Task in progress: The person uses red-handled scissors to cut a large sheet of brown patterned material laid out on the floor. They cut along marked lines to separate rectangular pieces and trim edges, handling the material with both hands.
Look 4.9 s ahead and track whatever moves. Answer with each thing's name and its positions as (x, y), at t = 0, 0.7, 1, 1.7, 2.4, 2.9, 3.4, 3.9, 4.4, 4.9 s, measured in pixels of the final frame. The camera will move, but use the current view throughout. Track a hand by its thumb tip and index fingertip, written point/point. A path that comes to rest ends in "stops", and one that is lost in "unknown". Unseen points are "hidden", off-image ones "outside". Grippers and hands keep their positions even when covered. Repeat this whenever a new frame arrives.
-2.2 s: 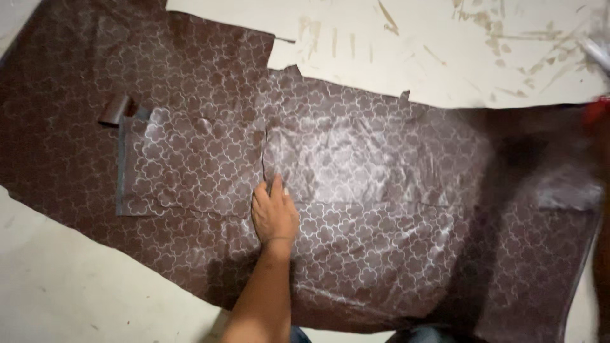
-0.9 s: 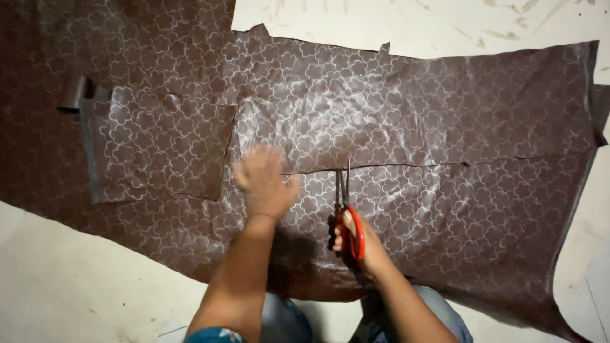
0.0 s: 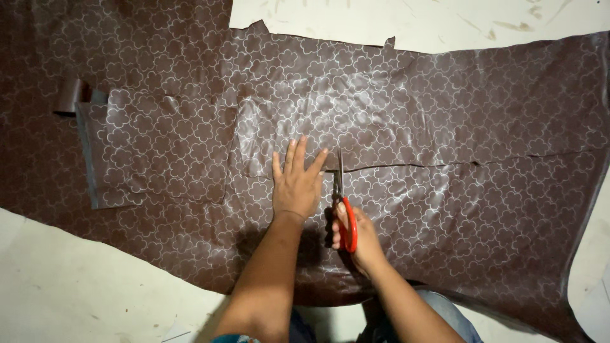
red-handled scissors: (342, 202) (343, 199) (342, 199) (342, 200) (347, 189) (345, 188) (344, 179) (342, 180) (356, 179) (353, 172)
right hand: (341, 207)/(338, 215) (342, 204)/(337, 212) (344, 203)/(333, 211) (341, 205)/(333, 216) (351, 189)/(336, 204) (348, 192)/(335, 204) (345, 183)/(332, 195) (346, 181)/(331, 194) (358, 185)/(351, 191) (356, 177)/(351, 187)

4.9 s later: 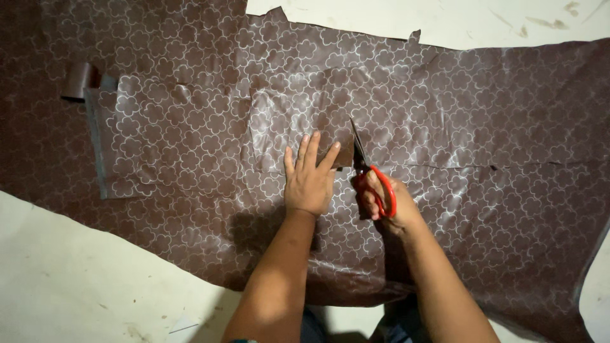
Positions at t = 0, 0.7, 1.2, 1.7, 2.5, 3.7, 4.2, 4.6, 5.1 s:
red-handled scissors: (367, 169) (358, 170) (357, 162) (360, 161) (356, 133) (363, 129) (363, 131) (357, 115) (357, 114)
right hand: (370, 174)/(363, 184) (359, 172)/(351, 184) (355, 164)/(353, 179) (359, 164)/(354, 176) (356, 135)/(347, 146) (371, 126)/(358, 146) (367, 130)/(360, 146) (354, 118)/(350, 131) (356, 115)/(351, 130)

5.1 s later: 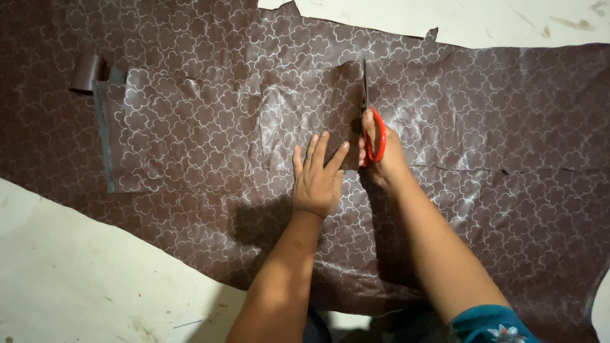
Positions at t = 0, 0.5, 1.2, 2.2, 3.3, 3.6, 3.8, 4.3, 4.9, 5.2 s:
red-handled scissors: (369, 112) (368, 112) (414, 133) (410, 124) (398, 182) (370, 215) (370, 220) (375, 184) stops
long brown patterned strip: (443, 117) (443, 118) (484, 113) (484, 113) (432, 114) stops
small brown patterned rectangle: hidden hidden (312, 121) (189, 135) (194, 133) stops
left hand: (341, 172)/(345, 142) (341, 171)/(345, 143) (332, 169)/(334, 139) (215, 181)/(203, 147) (314, 139)/(309, 140) (348, 152)/(346, 154) (350, 151)/(351, 152) (352, 151)/(354, 158) stops
right hand: (368, 114)/(361, 129) (365, 112)/(358, 125) (411, 145)/(426, 132) (405, 137)/(425, 123) (399, 179)/(383, 192) (374, 219)/(354, 229) (372, 224)/(352, 232) (375, 190)/(358, 202) stops

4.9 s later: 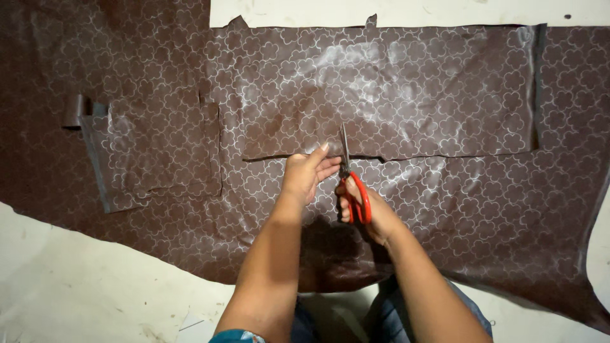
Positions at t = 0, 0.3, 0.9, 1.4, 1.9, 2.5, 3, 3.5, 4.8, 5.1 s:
long brown patterned strip: (389, 97) (390, 97) (390, 97) (391, 97) (392, 98) (392, 98) (392, 98) (391, 99) (387, 114) (379, 107)
left hand: (324, 147)/(331, 151) (324, 146)/(330, 152) (324, 147)/(331, 152) (325, 148)/(329, 153) (324, 148)/(330, 153) (324, 149)/(329, 155) (325, 150)/(329, 155) (324, 150)/(331, 155) (324, 175)/(325, 154) (321, 165)/(325, 146)
right hand: (349, 180)/(337, 191) (349, 180)/(339, 193) (354, 175)/(340, 196) (348, 178)/(334, 196) (350, 179)/(335, 197) (347, 169)/(333, 186) (347, 168)/(335, 186) (354, 167)/(344, 187) (344, 174)/(342, 188) (349, 167)/(340, 183)

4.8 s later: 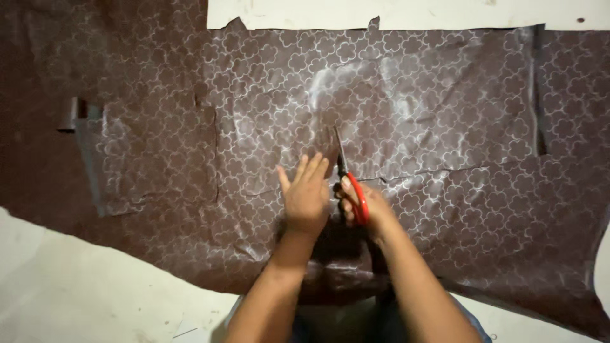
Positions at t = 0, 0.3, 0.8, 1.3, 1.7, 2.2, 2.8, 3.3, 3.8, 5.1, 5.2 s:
red-handled scissors: (346, 175) (348, 168) (356, 166) (361, 170) (365, 168) (356, 167) (344, 163) (342, 165) (335, 155) (327, 146) (328, 146)
long brown patterned strip: (389, 119) (380, 112) (377, 111) (368, 113) (366, 113) (366, 114) (353, 117) (350, 118) (345, 120) stops
left hand: (323, 181)/(324, 159) (320, 171)/(324, 151) (331, 162)/(335, 150) (324, 165)/(331, 153) (326, 169)/(334, 155) (323, 165)/(330, 157) (315, 165)/(323, 164) (313, 163)/(319, 161) (303, 162)/(311, 161) (292, 162)/(300, 157) (291, 162)/(300, 157)
right hand: (344, 179)/(341, 194) (349, 173)/(340, 189) (361, 169)/(347, 187) (359, 177)/(354, 190) (364, 176)/(361, 186) (354, 174)/(352, 185) (347, 166)/(338, 183) (345, 170)/(337, 184) (338, 160)/(320, 161) (338, 146)/(307, 157) (340, 146)/(310, 161)

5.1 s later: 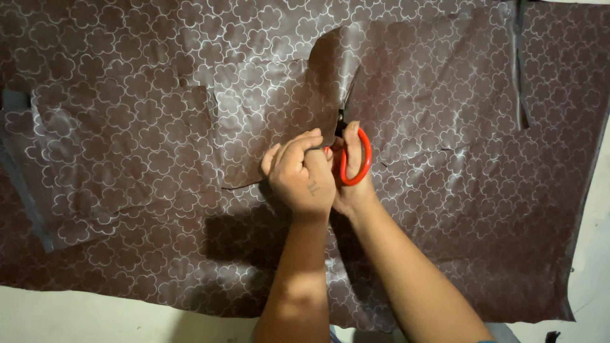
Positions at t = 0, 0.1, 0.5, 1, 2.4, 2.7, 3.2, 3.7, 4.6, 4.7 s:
red-handled scissors: (344, 127) (344, 127) (346, 123) (351, 123) (356, 120) (360, 120) (359, 99) (360, 95) (371, 110) (381, 131)
long brown patterned strip: (372, 94) (372, 95) (373, 93) (373, 94) (368, 95) (369, 96) (373, 95) (372, 94) (385, 96) (393, 102)
left hand: (311, 147)/(318, 141) (309, 148)/(318, 141) (306, 150)/(315, 140) (307, 149)/(315, 141) (312, 146)/(321, 140) (312, 148)/(323, 141) (319, 147)/(332, 143) (318, 149)/(331, 144) (339, 157)/(343, 146) (348, 162)/(345, 144)
right hand: (358, 126)/(320, 142) (359, 125)/(324, 146) (361, 125)/(334, 147) (369, 124)/(337, 147) (362, 127)/(353, 148) (362, 129)/(356, 150) (366, 104)/(353, 124) (372, 92)/(360, 124) (379, 116)/(366, 135) (393, 140)/(375, 156)

